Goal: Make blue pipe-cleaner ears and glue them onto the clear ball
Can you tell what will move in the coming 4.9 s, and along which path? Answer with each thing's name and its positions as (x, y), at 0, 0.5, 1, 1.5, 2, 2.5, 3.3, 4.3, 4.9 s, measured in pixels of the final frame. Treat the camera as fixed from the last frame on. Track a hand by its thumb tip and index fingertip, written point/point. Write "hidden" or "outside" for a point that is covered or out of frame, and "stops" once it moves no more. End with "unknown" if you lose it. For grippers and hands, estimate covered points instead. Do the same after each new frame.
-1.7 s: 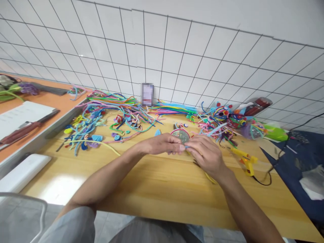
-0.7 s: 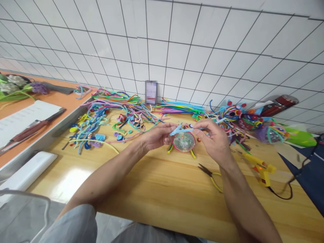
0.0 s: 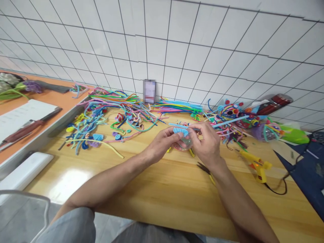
left hand: (187, 134)/(185, 135) (186, 133)/(183, 132) (183, 130)/(182, 130) (183, 128)/(182, 129) (184, 129)/(184, 130) (186, 132)/(186, 130) stops

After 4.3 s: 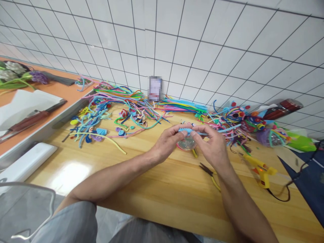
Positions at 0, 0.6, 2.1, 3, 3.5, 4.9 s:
long light-blue pipe cleaner: (221, 132) (219, 129) (230, 128) (195, 135) (197, 149) (192, 137)
left hand: (191, 132)/(193, 128) (193, 131)/(194, 129) (188, 136)/(185, 141) (191, 138)/(191, 139) (191, 137)/(190, 139) (187, 129)/(185, 124)
right hand: (192, 132)/(191, 131) (194, 133)/(193, 134) (195, 132)/(194, 135) (197, 134)/(196, 137) (197, 134)/(194, 133) (192, 137)/(188, 131)

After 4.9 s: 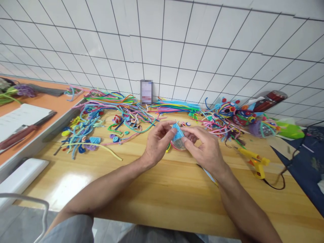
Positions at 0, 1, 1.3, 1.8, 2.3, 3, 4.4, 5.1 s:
long light-blue pipe cleaner: (183, 137) (198, 167) (201, 167) (184, 136) (183, 133) (191, 138) (191, 139) (187, 136)
left hand: (178, 129)/(176, 124) (179, 129)/(178, 124) (178, 128)/(177, 123) (175, 128)/(174, 123) (174, 128)/(170, 123) (175, 132)/(170, 126) (176, 134)/(174, 128) (177, 142)/(180, 139)
right hand: (184, 137)/(179, 131) (183, 139)/(176, 128) (185, 138)/(177, 128) (183, 137)/(181, 135) (185, 136)/(184, 138) (189, 135)/(186, 138) (190, 136)/(187, 138) (189, 136)/(190, 142)

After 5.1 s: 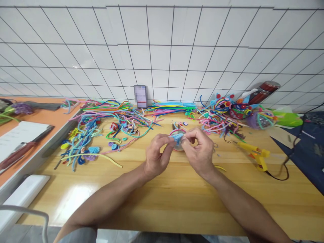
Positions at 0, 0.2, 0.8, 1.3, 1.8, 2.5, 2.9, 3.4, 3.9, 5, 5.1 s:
long light-blue pipe cleaner: (182, 137) (182, 137) (181, 142) (175, 140) (175, 140) (176, 140) (176, 140) stops
small blue triangular pipe-cleaner ear: (177, 138) (178, 140) (173, 132) (171, 129) (171, 129) (173, 131) stops
left hand: (173, 144)/(174, 140) (175, 147)/(178, 146) (169, 136)/(164, 133) (167, 131)/(161, 129) (168, 132)/(161, 130) (170, 133)/(164, 130) stops
right hand: (184, 137)/(185, 142) (184, 137)/(185, 142) (179, 133)/(181, 132) (174, 136)/(177, 141) (174, 137)/(176, 138) (175, 137)/(179, 141) (175, 137)/(177, 141) (175, 138)/(178, 141) stops

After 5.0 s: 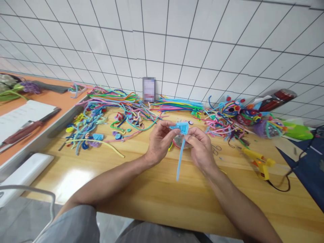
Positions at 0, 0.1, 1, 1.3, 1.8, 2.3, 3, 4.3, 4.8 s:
long light-blue pipe cleaner: (184, 140) (185, 139) (193, 131) (195, 130) (185, 134) (195, 138) (199, 138) (189, 141) (190, 140)
small blue triangular pipe-cleaner ear: (182, 128) (183, 127) (175, 119) (166, 117) stops
left hand: (181, 129)/(173, 126) (181, 130)/(174, 126) (175, 121)/(168, 118) (169, 119)/(165, 116) (179, 120)/(177, 129) (185, 137)/(193, 125) (191, 139)/(200, 124) (190, 147)/(183, 145) (188, 142)/(182, 142)
right hand: (183, 135)/(186, 138) (184, 136)/(187, 138) (193, 128)/(196, 130) (193, 128)/(196, 130) (184, 136)/(188, 137) (194, 138)/(197, 139) (197, 139)/(200, 139) (190, 144)/(194, 145) (189, 141)/(192, 141)

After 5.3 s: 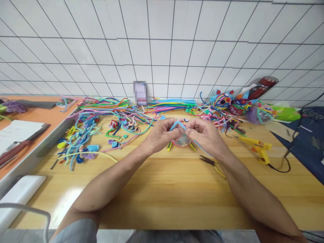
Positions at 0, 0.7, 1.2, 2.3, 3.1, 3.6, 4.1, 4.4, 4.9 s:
long light-blue pipe cleaner: (187, 132) (185, 126) (184, 126) (183, 128) (187, 138) (199, 151) (196, 172) (197, 170) (204, 175)
yellow hot glue gun: (259, 146) (259, 146) (259, 146) (259, 146) (259, 146) (259, 146) (242, 148) (229, 150) (221, 155)
left hand: (185, 131)/(179, 134) (191, 133)/(183, 134) (189, 131)/(182, 133) (184, 132)/(178, 133) (176, 128)/(178, 128) (197, 148)/(192, 147) (195, 172)/(190, 170) (192, 168)/(188, 167) (191, 167)/(189, 166)
right hand: (185, 132)/(187, 133) (187, 130)/(188, 130) (187, 130)/(187, 132) (187, 131)/(187, 134) (195, 124)/(195, 122) (256, 154)/(259, 159) unknown

